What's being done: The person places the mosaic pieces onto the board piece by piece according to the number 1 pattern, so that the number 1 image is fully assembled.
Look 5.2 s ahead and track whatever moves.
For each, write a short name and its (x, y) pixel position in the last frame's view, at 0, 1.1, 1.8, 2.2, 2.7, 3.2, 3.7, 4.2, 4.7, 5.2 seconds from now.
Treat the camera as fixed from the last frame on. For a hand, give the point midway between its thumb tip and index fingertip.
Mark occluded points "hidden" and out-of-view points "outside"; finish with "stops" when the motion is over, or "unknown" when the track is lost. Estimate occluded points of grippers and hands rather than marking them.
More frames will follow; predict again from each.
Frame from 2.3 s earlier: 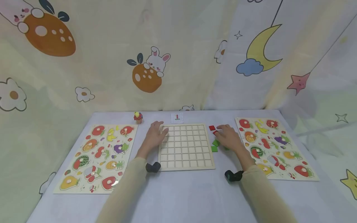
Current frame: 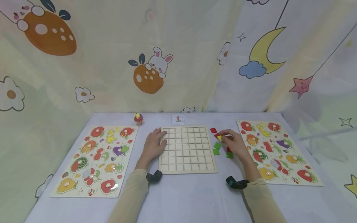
yellow square mosaic tile: (220, 138) (203, 138) (192, 136) (189, 135) (184, 134) (180, 135) stops
right hand: (222, 135) (205, 134) (195, 133) (192, 132) (187, 131) (182, 131) (180, 133) (190, 130) (213, 129) (215, 132)

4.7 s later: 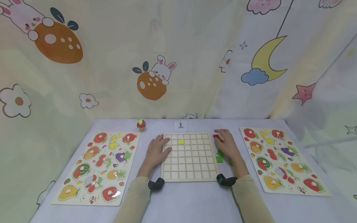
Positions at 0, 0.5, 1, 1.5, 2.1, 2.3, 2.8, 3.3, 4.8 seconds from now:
red square mosaic tile: (216, 137) (216, 138) (217, 138) (216, 137) (215, 137) (212, 137) (210, 137) (206, 137) (191, 140)
right hand: (216, 135) (218, 138) (218, 138) (218, 138) (217, 138) (214, 138) (212, 137) (208, 138) (193, 141)

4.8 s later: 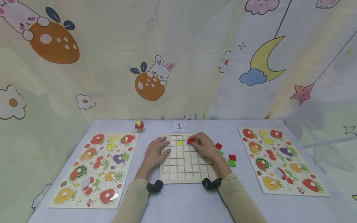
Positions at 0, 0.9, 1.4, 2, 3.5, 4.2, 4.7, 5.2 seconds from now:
right hand: (192, 142) (187, 143) (188, 143) (192, 142) (225, 150) (232, 158) stops

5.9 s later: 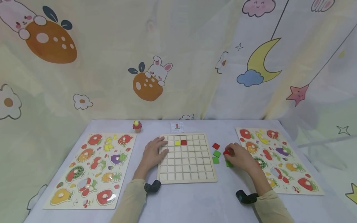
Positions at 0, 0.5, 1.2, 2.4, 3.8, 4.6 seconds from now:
red square mosaic tile: (226, 152) (223, 151) (214, 148) (197, 146) (185, 147) (184, 147)
right hand: (227, 155) (223, 152) (213, 150) (197, 148) (185, 150) (184, 150)

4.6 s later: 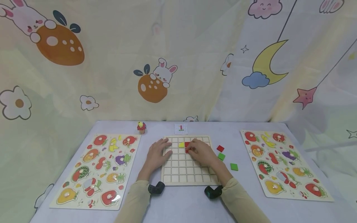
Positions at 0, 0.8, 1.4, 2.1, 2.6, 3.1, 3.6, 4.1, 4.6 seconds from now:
red square mosaic tile: (220, 149) (220, 149) (220, 149) (220, 149) (221, 148) (222, 147) (220, 148) (217, 148) (213, 148)
right hand: (188, 152) (198, 152) (208, 151) (219, 149) (221, 148) (222, 148) (221, 148) (217, 148) (212, 148)

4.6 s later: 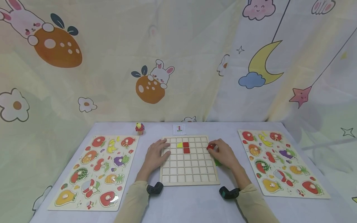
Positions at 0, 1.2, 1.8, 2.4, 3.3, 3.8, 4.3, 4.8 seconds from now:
red square mosaic tile: (210, 147) (198, 150) (193, 152) (190, 154) (187, 156) stops
right hand: (210, 148) (197, 151) (192, 153) (189, 156) (187, 158) (187, 159) (188, 158) (198, 154)

